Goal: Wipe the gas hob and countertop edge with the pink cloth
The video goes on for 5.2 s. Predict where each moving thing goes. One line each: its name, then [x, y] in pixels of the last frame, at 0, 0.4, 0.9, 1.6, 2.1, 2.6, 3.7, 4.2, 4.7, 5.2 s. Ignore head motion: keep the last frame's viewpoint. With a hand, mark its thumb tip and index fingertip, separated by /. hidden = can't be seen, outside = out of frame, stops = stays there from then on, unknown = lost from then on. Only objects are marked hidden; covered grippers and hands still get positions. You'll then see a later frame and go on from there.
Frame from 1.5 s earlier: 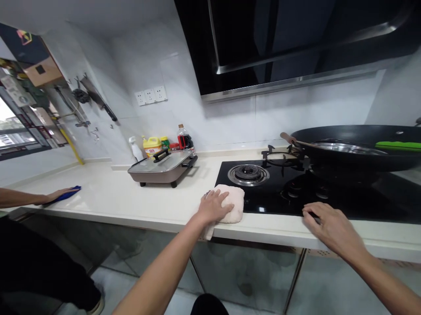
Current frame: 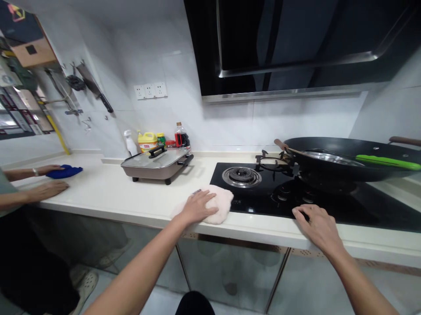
pink cloth: [212, 205] [209, 213] [276, 230] [201, 222] [253, 231] [198, 223] [184, 210] [185, 195] [200, 174] [217, 175]
left hand: [216, 209]/[216, 196] [227, 220]/[224, 203] [303, 250]/[292, 231] [217, 224]/[210, 220] [273, 253]/[267, 228] [210, 232]/[204, 215] [190, 211]/[190, 197] [194, 189]/[185, 183] [209, 169]/[206, 166] [226, 174]/[225, 170]
right hand: [295, 211]/[294, 213] [292, 209]/[294, 211] [301, 207]/[298, 210] [295, 209]/[296, 211] [296, 210]/[298, 211] [296, 212]/[298, 212] [290, 216]/[295, 210] [290, 219]/[290, 213] unknown

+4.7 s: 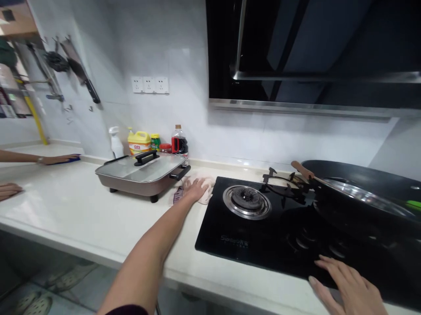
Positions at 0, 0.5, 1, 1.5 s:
pink cloth: [196, 190] [217, 195] [221, 241] [260, 222]
left hand: [208, 185]/[205, 180] [229, 195]/[227, 189] [242, 266]/[238, 238] [265, 222]/[263, 206]

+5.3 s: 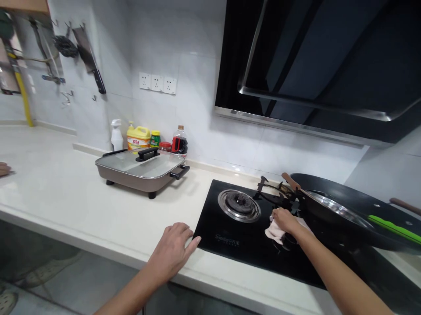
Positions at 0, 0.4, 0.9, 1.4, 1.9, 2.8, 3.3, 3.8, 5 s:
pink cloth: hidden [286, 229] [287, 229] [288, 229] [289, 229] [288, 228] [283, 228] [277, 227] [264, 226]

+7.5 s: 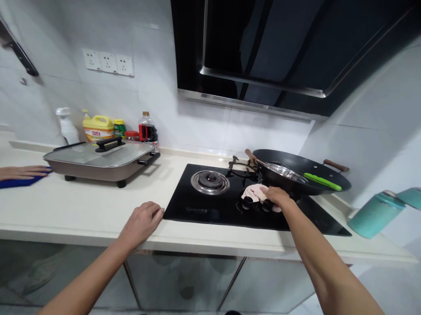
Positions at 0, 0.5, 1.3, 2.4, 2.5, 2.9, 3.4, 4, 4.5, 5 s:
pink cloth: [259, 194] [296, 215] [218, 217] [180, 220] [185, 222] [250, 225] [303, 231] [221, 237] [290, 217] [290, 218]
right hand: [262, 188]/[268, 195] [300, 209]/[302, 206] [207, 222]/[206, 209] [159, 232]/[165, 211] [166, 232]/[170, 212] [243, 227]/[243, 214] [298, 226]/[304, 219] [214, 239]/[216, 223] [289, 215]/[290, 205] [272, 211]/[272, 209]

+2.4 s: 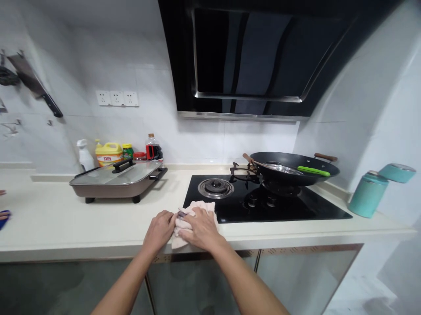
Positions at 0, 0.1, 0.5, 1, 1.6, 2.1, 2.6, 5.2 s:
pink cloth: [195, 223] [199, 224] [259, 220] [308, 220] [233, 233] [293, 207] [294, 209] [221, 221]
right hand: [178, 235]/[180, 217] [184, 234]/[185, 217] [252, 223]/[250, 211] [302, 215]/[308, 209] [227, 236]/[227, 221] [292, 205]/[291, 197] [277, 206]/[277, 204] [206, 232]/[206, 223]

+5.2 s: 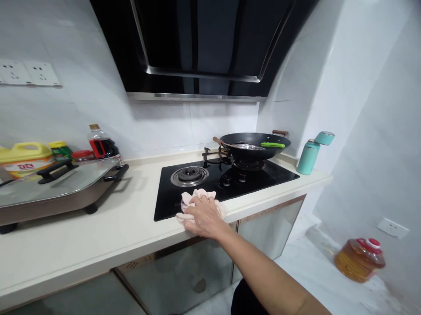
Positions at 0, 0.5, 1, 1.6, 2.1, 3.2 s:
pink cloth: [199, 208] [198, 208] [199, 209] [179, 232] [151, 247] [268, 219]
right hand: [185, 223]/[184, 214] [185, 224]/[184, 214] [186, 225]/[185, 218] [172, 241]/[167, 240] [140, 257]/[134, 249] [265, 202]/[263, 200]

